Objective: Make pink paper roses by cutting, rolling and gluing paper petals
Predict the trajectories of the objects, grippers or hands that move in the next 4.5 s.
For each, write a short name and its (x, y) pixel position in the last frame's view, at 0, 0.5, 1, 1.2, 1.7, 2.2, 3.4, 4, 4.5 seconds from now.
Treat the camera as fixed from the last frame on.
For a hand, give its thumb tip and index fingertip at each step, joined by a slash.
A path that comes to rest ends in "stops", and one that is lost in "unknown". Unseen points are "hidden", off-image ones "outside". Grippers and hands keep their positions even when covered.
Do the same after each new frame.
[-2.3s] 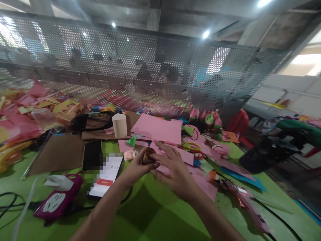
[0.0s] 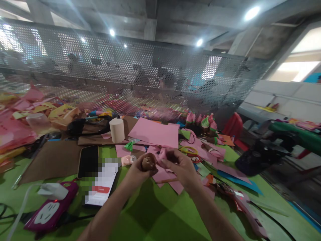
brown paper cone: (148, 163) (154, 168) (154, 169) (154, 170) (154, 172) (152, 171) (152, 169) (151, 174) (152, 174)
folded pink paper petals: (162, 159) (160, 161) (159, 163) (158, 162) (156, 163) (156, 162) (157, 161) (154, 159) (152, 164)
left hand: (158, 170)/(154, 159) (161, 176)/(157, 164) (156, 178)/(155, 171) (156, 178)/(156, 171) (154, 171)/(159, 161) (160, 179)/(159, 161) (161, 176)/(160, 159) (155, 161)/(156, 164) (154, 163)/(154, 167)
right hand: (162, 160)/(163, 156) (159, 162)/(160, 157) (158, 162)/(159, 157) (157, 164)/(158, 157) (155, 165)/(154, 158) (155, 165)/(154, 156) (155, 166)/(159, 164) (154, 172)/(153, 181) (159, 168)/(153, 167)

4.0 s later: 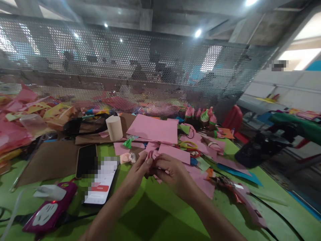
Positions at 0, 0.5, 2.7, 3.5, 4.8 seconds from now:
right hand: (152, 168)/(151, 178) (158, 165)/(151, 164) (155, 170)/(151, 171) (157, 166)/(152, 166) (160, 166)/(156, 170)

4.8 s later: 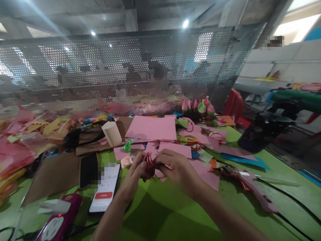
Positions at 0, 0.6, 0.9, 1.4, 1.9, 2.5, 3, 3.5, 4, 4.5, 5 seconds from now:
brown paper cone: (148, 173) (148, 172) (148, 174) (150, 178) (149, 178) (150, 179) (149, 177) (151, 176) (155, 168) (156, 168) (153, 171)
folded pink paper petals: (149, 161) (150, 160) (149, 163) (152, 168) (160, 181) (162, 182) (162, 179) (163, 177) (162, 167) (161, 166) (160, 170)
left hand: (147, 160)/(151, 162) (144, 157)/(149, 153) (145, 161)/(149, 159) (147, 170)/(150, 163) (158, 185)/(156, 173) (161, 183)/(157, 174) (160, 180)/(155, 172) (159, 178)/(158, 172) (161, 172)/(159, 163) (159, 171)/(161, 166) (162, 179)/(165, 167)
right hand: (158, 165)/(154, 170) (159, 165)/(156, 169) (157, 166)/(153, 169) (160, 168)/(154, 172) (162, 172)/(159, 169) (161, 173)/(160, 172) (161, 173)/(162, 174) (162, 173)/(160, 171) (167, 168)/(166, 167) (167, 169)/(165, 168) (165, 169)/(166, 169)

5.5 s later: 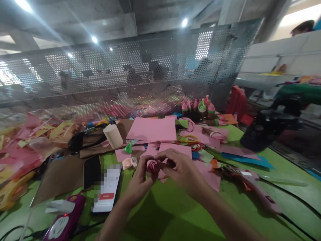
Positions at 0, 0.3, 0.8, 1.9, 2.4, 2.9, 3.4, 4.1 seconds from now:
left hand: (157, 170)/(156, 160) (154, 168)/(152, 156) (157, 174)/(154, 158) (149, 163)/(150, 161) (152, 165)/(151, 158) (151, 166)/(152, 159) (154, 169)/(154, 167) (155, 171)/(156, 170)
right hand: (162, 165)/(154, 160) (157, 169)/(152, 173) (158, 165)/(150, 165) (162, 170)/(148, 161) (154, 169)/(146, 167) (156, 165)/(151, 163) (224, 165)/(222, 158) unknown

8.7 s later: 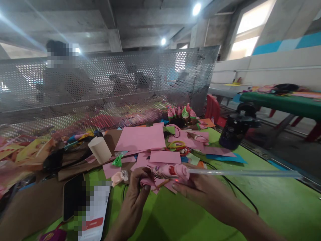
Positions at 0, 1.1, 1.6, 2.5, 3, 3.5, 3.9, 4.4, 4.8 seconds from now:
folded pink paper petals: (146, 182) (146, 181) (144, 183) (145, 179) (147, 180) (148, 179) (150, 176) (152, 180) (153, 181)
pink hot glue gun: (171, 172) (175, 173) (232, 163) (236, 180) stops
left hand: (147, 181)/(150, 179) (147, 180)/(149, 179) (146, 182)/(144, 178) (145, 178)/(146, 176) (149, 180)/(146, 169) (146, 176)/(148, 171) (143, 175)/(147, 174) (145, 178)/(148, 176) (146, 178)/(149, 176)
right hand: (173, 182)/(183, 187) (178, 182)/(191, 187) (229, 169)/(242, 185) (169, 185)/(162, 174) (157, 180)/(153, 180) (155, 180)/(150, 180) (160, 176)/(160, 172) (155, 175)/(158, 181) (160, 180)/(157, 179)

